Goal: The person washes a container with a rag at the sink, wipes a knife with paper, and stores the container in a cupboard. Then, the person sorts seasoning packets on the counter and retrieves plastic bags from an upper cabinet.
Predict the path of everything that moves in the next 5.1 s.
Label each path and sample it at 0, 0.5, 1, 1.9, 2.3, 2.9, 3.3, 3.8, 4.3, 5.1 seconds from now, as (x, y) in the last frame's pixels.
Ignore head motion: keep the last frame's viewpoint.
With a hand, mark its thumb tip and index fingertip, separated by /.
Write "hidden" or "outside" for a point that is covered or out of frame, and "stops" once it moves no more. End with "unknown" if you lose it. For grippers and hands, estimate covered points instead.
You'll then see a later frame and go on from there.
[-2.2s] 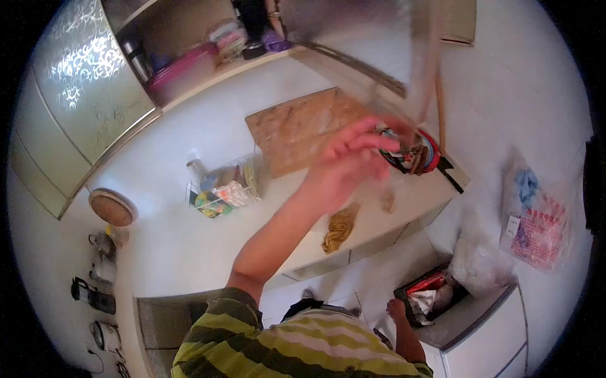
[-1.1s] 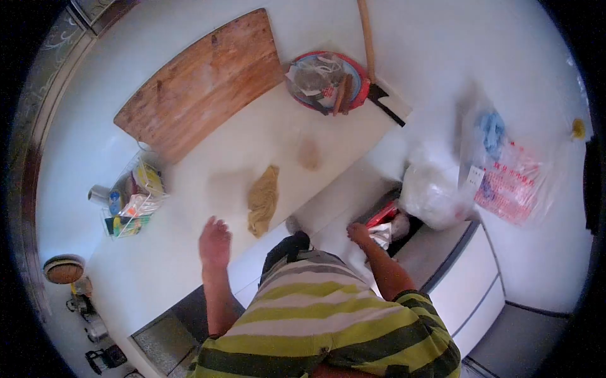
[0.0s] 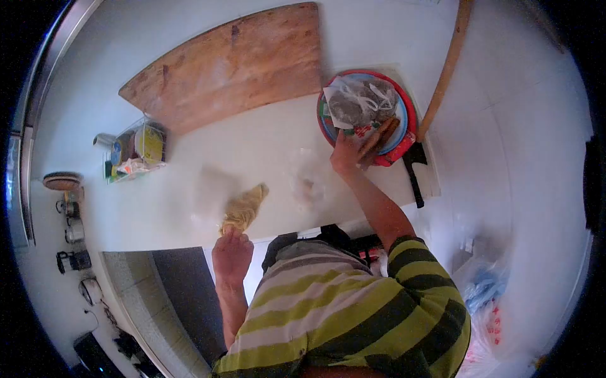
black-handled cleaver: hidden (298, 165) (255, 199) (221, 214) (219, 214) (219, 217) (219, 208) (212, 225) (229, 207) (275, 190)
white paper blade sleeve: hidden (280, 139) (234, 179) (212, 192) (224, 136) (220, 164) (218, 183) (212, 202) (232, 185) (284, 157)
left hand: (227, 231)/(231, 226) (257, 191)/(263, 181) (254, 195)/(262, 187) (219, 229)/(216, 215) (218, 233)/(215, 215) (217, 238)/(204, 210) (214, 227)/(207, 205) (215, 231)/(209, 217) (228, 217)/(222, 198) (270, 201)/(274, 187)
right hand: (337, 146)/(342, 129) (318, 201)/(313, 176) (278, 229)/(267, 211) (205, 179)/(208, 179) (219, 125)/(221, 117) (216, 157)/(217, 152) (221, 194)/(224, 194) unknown

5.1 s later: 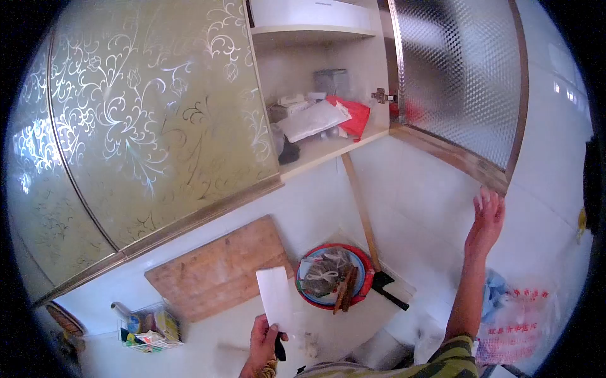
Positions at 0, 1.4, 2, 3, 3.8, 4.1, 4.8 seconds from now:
black-handled cleaver: (276, 317) outside outside hidden hidden hidden hidden
white paper blade sleeve: (276, 299) outside hidden hidden hidden hidden hidden
patterned glass cabinet door: (457, 80) (454, 41) stops
patterned glass cabinet door: (161, 109) (161, 109) (161, 109) (161, 109) (161, 109) (182, 133) (60, 263)
right hand: (490, 200)/(493, 190) outside outside (261, 0)/outside (269, 157)/(280, 139) (285, 206)/(294, 163) outside

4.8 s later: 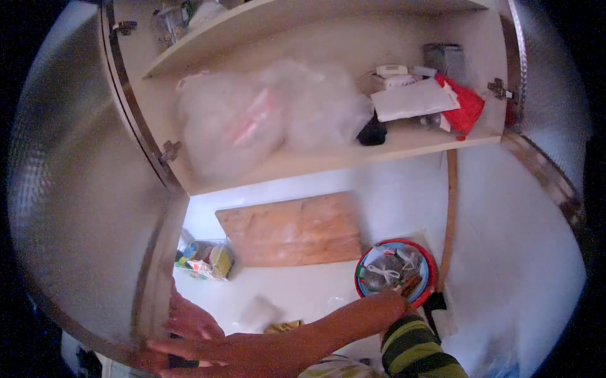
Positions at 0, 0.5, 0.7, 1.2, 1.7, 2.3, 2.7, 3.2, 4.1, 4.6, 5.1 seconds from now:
patterned glass cabinet door: (85, 208) (138, 227) (143, 234) hidden hidden hidden hidden hidden hidden hidden hidden
knotted clear bag of spices: (381, 275) (381, 275) (381, 275) (381, 275) (379, 285) (413, 279) (394, 269) (378, 283) stops
small clear sachet: hidden hidden hidden hidden hidden (385, 253) (385, 253) (385, 253) (385, 253) (380, 257) (372, 262)
left hand: (174, 304)/(168, 285) (134, 301)/(134, 279) (138, 312)/(132, 288) (266, 361)/(261, 346) (273, 371)/(267, 359) (288, 339)/(287, 325) (306, 361)/(300, 348) (310, 360)/(304, 346) (313, 355)/(306, 342) (310, 359)/(302, 347) (318, 328)/(316, 316)
right hand: outside/(169, 371) (318, 348)/(318, 336) (340, 349)/(344, 337) (365, 294)/(370, 283) (389, 279)/(391, 275) (425, 271)/(426, 272) (405, 261)/(405, 257) (388, 277)/(389, 268) (415, 254)/(419, 251) (379, 255)/(380, 247) (376, 260)/(371, 254)

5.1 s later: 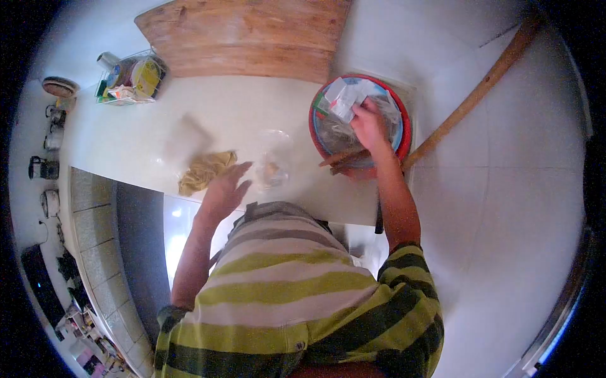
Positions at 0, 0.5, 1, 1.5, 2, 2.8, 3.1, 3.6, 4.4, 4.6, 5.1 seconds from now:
small clear sachet: (348, 100) (244, 163) (211, 222) (230, 190) (229, 199) (235, 198) (231, 202) (253, 164) (327, 91) hidden hidden
white card: (336, 92) (336, 92) (336, 94) (363, 79) (372, 68) (370, 77) stops
small red seasoning sachet: hidden hidden hidden hidden hidden hidden hidden (354, 96) (390, 189) (375, 160) (315, 134)
green seasoning sachet: (323, 106) (323, 106) (323, 106) (323, 106) (323, 106) (323, 106) (335, 105) (372, 104) (399, 206) (389, 178) (339, 147)
left hand: (250, 183)/(249, 163) (246, 167)/(246, 164) (213, 219)/(214, 222) (229, 189)/(229, 181) (229, 201)/(227, 190) (234, 199)/(232, 190) (234, 203)/(230, 194) (257, 165)/(252, 158) (327, 99)/(323, 94) (333, 116)/(334, 117) (304, 129)/(318, 123)
right hand: (353, 100)/(350, 87) (294, 131)/(292, 121) (342, 95)/(345, 89) (374, 77)/(372, 74) (379, 74)/(378, 70) (328, 102)/(334, 90) (335, 105)/(338, 95) (373, 106)/(374, 98) (394, 206)/(399, 196) (386, 181)/(393, 170) (341, 154)/(333, 147)

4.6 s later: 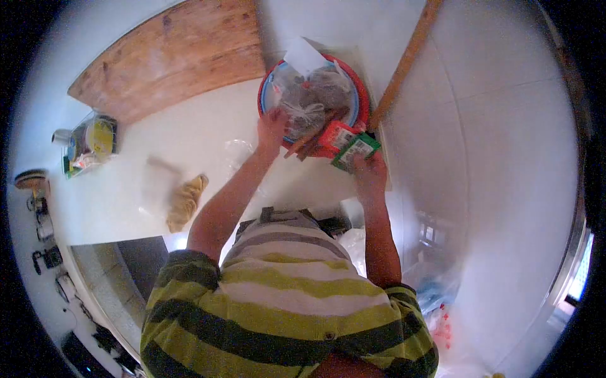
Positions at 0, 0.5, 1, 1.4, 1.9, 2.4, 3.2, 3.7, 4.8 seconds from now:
knotted clear bag of spices: (303, 116) (303, 116) (303, 116) (303, 116) (303, 116) (303, 116) (333, 104) (344, 68) (343, 67)
small red seasoning sachet: (338, 138) (266, 142) (261, 145) (259, 147) (282, 146) (274, 153) hidden hidden hidden
green seasoning sachet: (356, 153) (299, 142) (309, 136) (324, 138) (310, 153) (304, 148) (237, 198) (236, 195) (244, 194)
left hand: (283, 110)/(285, 109) (253, 142)/(265, 130) (245, 147)/(258, 133) (243, 147)/(251, 131) (298, 160)/(294, 136) (295, 165)/(286, 142) (242, 204)/(233, 190) (241, 199)/(236, 189) (255, 204)/(245, 186)
right hand: (355, 155)/(359, 142) (298, 150)/(286, 149) (320, 146)/(310, 145) (335, 148)/(326, 147) (317, 153)/(310, 152) (312, 152)/(313, 149) (346, 93)/(347, 84) (360, 59)/(365, 54) (330, 101)/(335, 95)

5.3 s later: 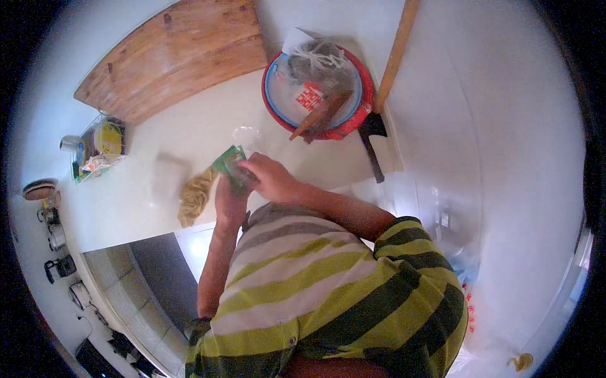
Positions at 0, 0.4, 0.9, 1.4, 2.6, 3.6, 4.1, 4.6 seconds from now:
green seasoning sachet: (228, 164) (234, 176) (234, 184) (227, 169) hidden hidden (217, 157) (213, 155)
green seasoning sachet: (239, 170) (237, 177) (236, 184) (228, 170) hidden (191, 166) (198, 168) (190, 204)
bunch of long red packets: (347, 125) (347, 125) (351, 119) (335, 112) (227, 149) (212, 152) (213, 149) (212, 159)
left hand: (241, 176)/(240, 163) (236, 176)/(242, 168) (233, 183)/(237, 175) (227, 168)/(219, 150) (225, 152)/(231, 146) (196, 170)/(188, 153) (200, 170)/(196, 161) (184, 194)/(195, 192)
right hand: (249, 179)/(243, 161) (333, 118)/(349, 108) (347, 115)/(362, 112) (347, 115)/(345, 110) (246, 125)/(245, 125) (225, 142)/(225, 131) (220, 146)/(210, 138) (214, 147)/(212, 148)

